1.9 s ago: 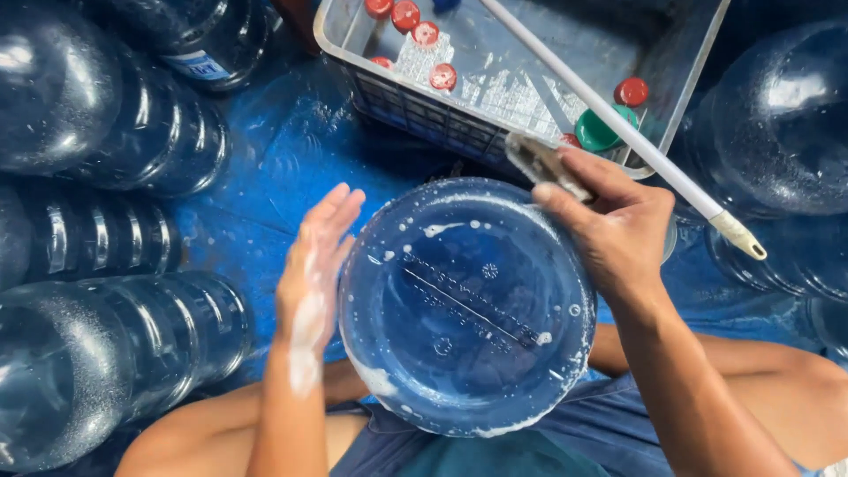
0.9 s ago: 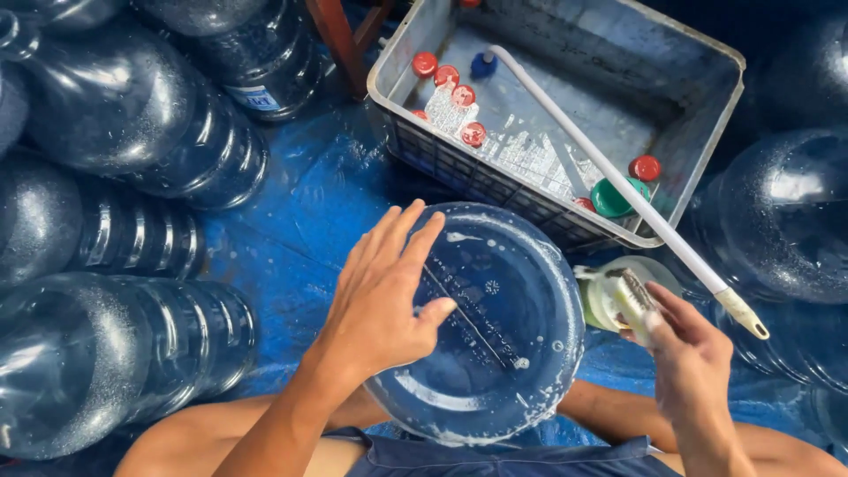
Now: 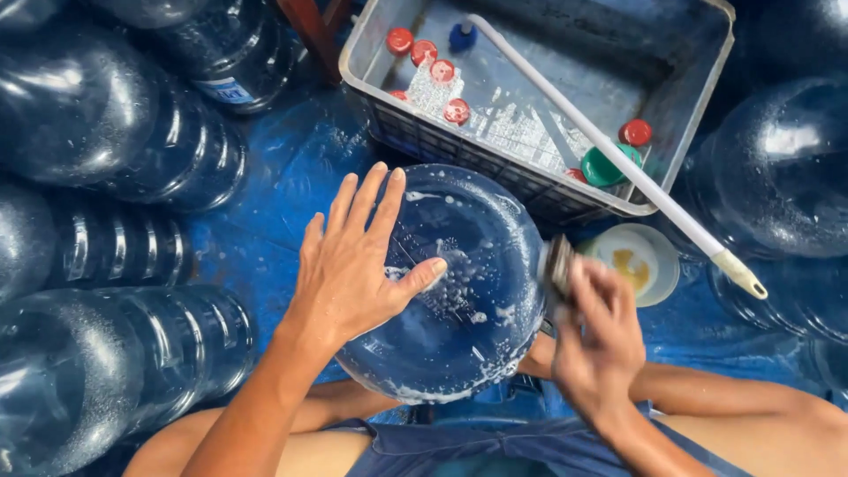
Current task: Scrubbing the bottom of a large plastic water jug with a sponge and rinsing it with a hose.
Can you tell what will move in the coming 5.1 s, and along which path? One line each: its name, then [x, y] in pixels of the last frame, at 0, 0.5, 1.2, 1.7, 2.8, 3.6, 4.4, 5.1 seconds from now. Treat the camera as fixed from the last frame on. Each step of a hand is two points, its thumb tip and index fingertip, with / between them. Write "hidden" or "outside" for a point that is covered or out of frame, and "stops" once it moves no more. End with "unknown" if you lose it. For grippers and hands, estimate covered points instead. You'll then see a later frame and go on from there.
large blue plastic water jug: [432, 284] [433, 273] [448, 280] [473, 292] [482, 313] [487, 319] [471, 300] [424, 283]
small brown scrubbing sponge: [559, 269] [502, 346] [494, 361] [539, 262] [496, 244] [515, 253] [552, 250] [544, 304]
left hand: [440, 261]/[399, 172] [436, 252]/[398, 164] [456, 268]/[425, 171] [464, 246]/[465, 185] [427, 241]/[448, 208] [429, 247]/[451, 215] [430, 232]/[443, 191] [485, 259]/[440, 173]
right hand: [561, 315]/[571, 285] [547, 357]/[537, 329] [562, 399]/[514, 329] [557, 347]/[525, 278] [553, 295]/[488, 268] [568, 330]/[505, 283] [574, 323]/[548, 278] [537, 336]/[549, 316]

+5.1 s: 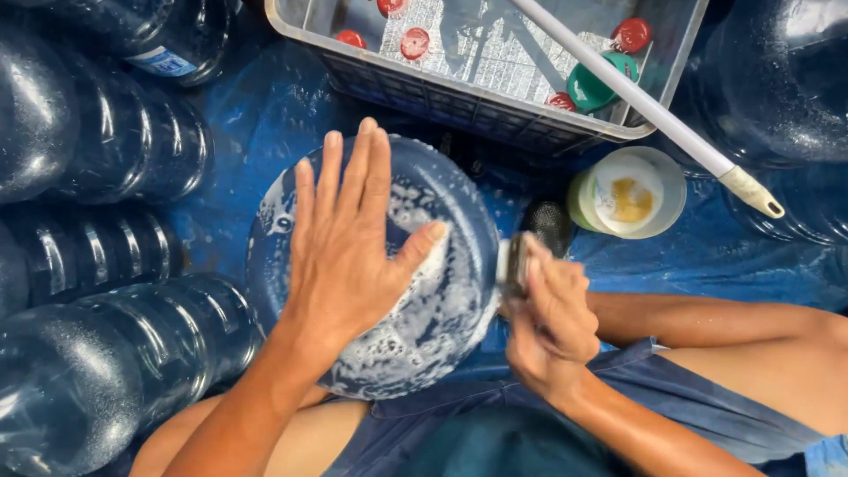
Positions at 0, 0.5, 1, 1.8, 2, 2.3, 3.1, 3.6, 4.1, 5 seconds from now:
large blue plastic water jug: [374, 265] [383, 251] [380, 254] [384, 266] [369, 259] [362, 258] [357, 259] [366, 260] [373, 270] [369, 295]
small brown scrubbing sponge: [517, 268] [464, 353] [505, 262] [466, 308] [458, 338] [462, 334] [500, 277] [451, 352] [426, 349] [445, 382]
left hand: [438, 230]/[376, 131] [448, 203]/[387, 109] [448, 221]/[403, 119] [454, 231]/[452, 149] [434, 226]/[426, 139] [426, 230]/[421, 144] [426, 230]/[433, 156] [435, 245]/[443, 168] [431, 245]/[435, 165] [419, 272]/[431, 195]
right hand: [513, 301]/[519, 282] [501, 375]/[469, 341] [514, 301]/[519, 281] [522, 405]/[462, 338] [487, 311]/[480, 304] [510, 366]/[500, 316] [498, 322]/[504, 298] [500, 401]/[452, 352] [503, 334]/[452, 304] [502, 397]/[444, 364]

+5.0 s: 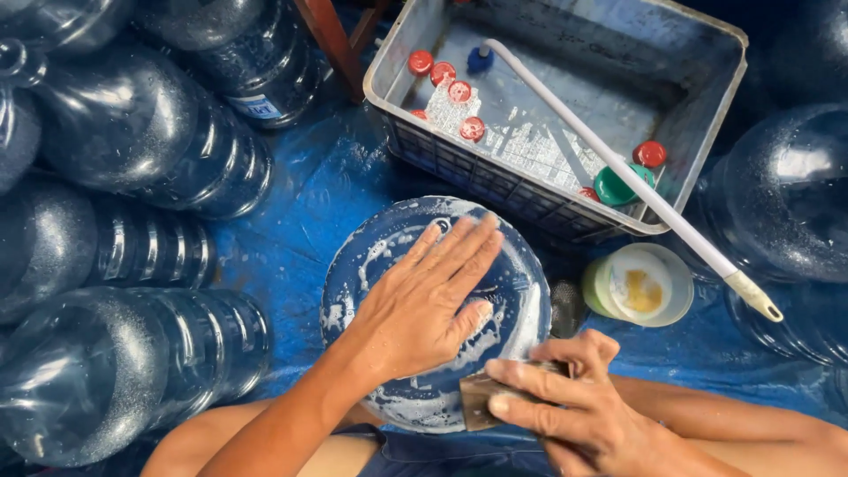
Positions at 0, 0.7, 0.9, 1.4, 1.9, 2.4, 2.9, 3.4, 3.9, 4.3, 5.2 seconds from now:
large blue plastic water jug: [436, 313] [428, 287] [436, 286] [435, 280] [436, 273] [435, 269] [437, 276] [441, 274] [435, 277] [427, 266] [424, 273]
small brown scrubbing sponge: [496, 396] [536, 336] [492, 381] [544, 316] [506, 357] [492, 362] [524, 321] [529, 272] [501, 326] [526, 318] [524, 310]
left hand: [480, 300]/[503, 238] [464, 271]/[475, 209] [474, 272]/[486, 213] [468, 259]/[476, 202] [479, 270]/[493, 225] [474, 271]/[479, 212] [477, 279]/[493, 226] [479, 284]/[504, 248] [465, 284]/[486, 231] [458, 268]/[468, 218] [453, 282]/[478, 232]
right hand: [547, 416]/[496, 380] [524, 398]/[524, 353] [527, 400]/[521, 371] [529, 340]/[550, 328] [507, 392]/[503, 365] [517, 386]/[509, 352] [554, 335]/[562, 314] [521, 341]/[517, 293] [535, 414]/[481, 352] [513, 312]/[521, 298] [540, 341]/[548, 310]

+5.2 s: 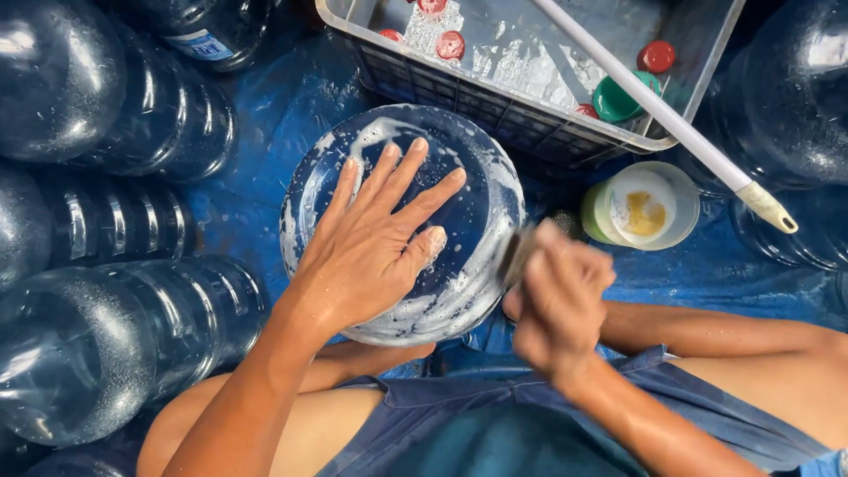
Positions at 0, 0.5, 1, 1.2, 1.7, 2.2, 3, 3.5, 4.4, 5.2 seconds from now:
large blue plastic water jug: [401, 225] [409, 235] [423, 246] [420, 246] [412, 237] [411, 233] [414, 232] [401, 228] [425, 242] [424, 250]
small brown scrubbing sponge: [518, 256] [527, 210] [490, 268] [481, 316] [513, 306] [538, 253] [546, 242] [528, 250] [512, 238] [556, 257]
left hand: [436, 232]/[461, 172] [440, 252]/[460, 180] [457, 255]/[485, 199] [452, 255]/[476, 198] [438, 245]/[462, 190] [434, 241]/[453, 187] [429, 248]/[467, 202] [422, 237]/[445, 174] [449, 258]/[490, 208] [451, 268]/[469, 202]
right hand: [538, 287]/[546, 254] [555, 265]/[524, 237] [549, 354]/[486, 284] [556, 327]/[502, 285] [538, 309]/[555, 288] [536, 277]/[554, 256] [549, 282]/[555, 252] [517, 281]/[536, 250] [552, 270]/[534, 224] [545, 297]/[553, 283]

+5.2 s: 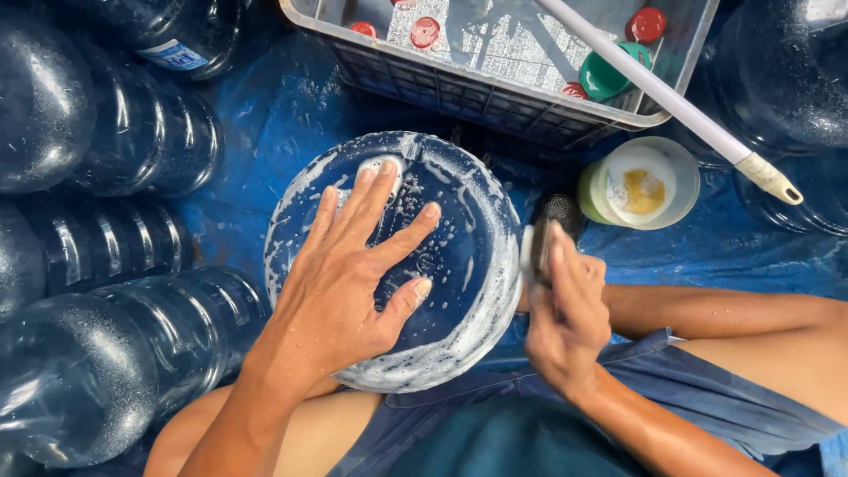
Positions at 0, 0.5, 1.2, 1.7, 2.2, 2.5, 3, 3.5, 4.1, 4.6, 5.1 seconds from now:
large blue plastic water jug: [394, 261] [379, 250] [376, 251] [385, 251] [387, 256] [382, 253] [371, 244] [359, 246] [350, 229] [344, 239] [356, 235]
small brown scrubbing sponge: [538, 252] [496, 316] [490, 308] [483, 230] [491, 230] [522, 235] [504, 277] [486, 297] [474, 281] [454, 316] [418, 321]
left hand: [424, 278]/[437, 206] [413, 273]/[430, 206] [419, 279]/[432, 217] [422, 284]/[450, 227] [416, 279]/[451, 233] [408, 273]/[440, 226] [391, 269]/[430, 232] [380, 270]/[416, 237] [367, 243]/[399, 203] [374, 268]/[388, 245] [391, 257]/[401, 190]
right hand: [530, 294]/[536, 281] [492, 352]/[500, 323] [528, 298]/[530, 283] [528, 274]/[494, 232] [537, 292]/[475, 264] [507, 281]/[516, 249] [502, 338]/[495, 300] [492, 324]/[487, 305] [451, 324]/[448, 312] [486, 348]/[460, 306] [485, 372]/[445, 297]

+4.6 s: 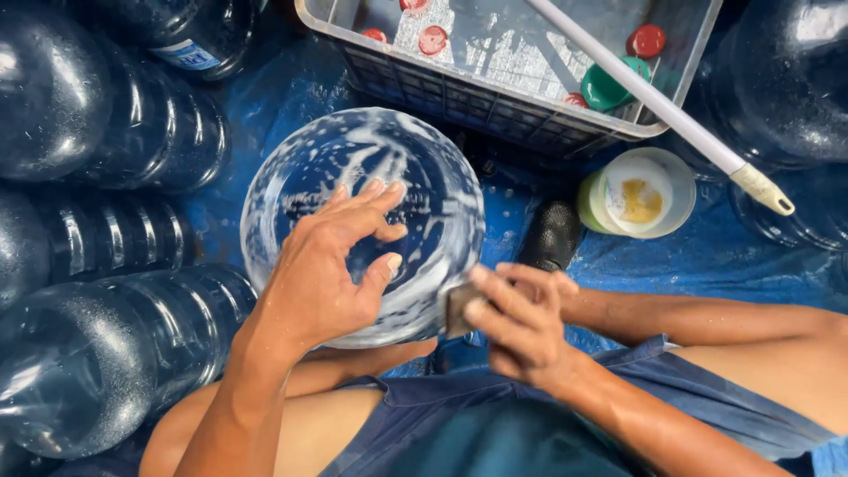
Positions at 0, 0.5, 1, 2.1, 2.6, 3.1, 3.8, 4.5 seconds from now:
large blue plastic water jug: [362, 228] [374, 224] [370, 227] [388, 239] [373, 234] [355, 229] [360, 236] [376, 243]
small brown scrubbing sponge: [464, 309] [432, 306] [472, 230] [462, 221] [491, 284] [449, 316] [495, 246] [472, 319]
left hand: [389, 257]/[403, 235] [407, 247]/[420, 183] [399, 249]/[426, 209] [410, 256]/[426, 208] [390, 248]/[403, 190] [358, 241]/[378, 184] [364, 245]/[390, 192] [389, 258]/[415, 211]
right hand: [493, 341]/[470, 300] [496, 358]/[459, 285] [531, 278]/[486, 231] [524, 262]/[461, 219] [478, 359]/[474, 308] [460, 331]/[467, 302] [492, 315]/[496, 278] [493, 304]/[492, 284]

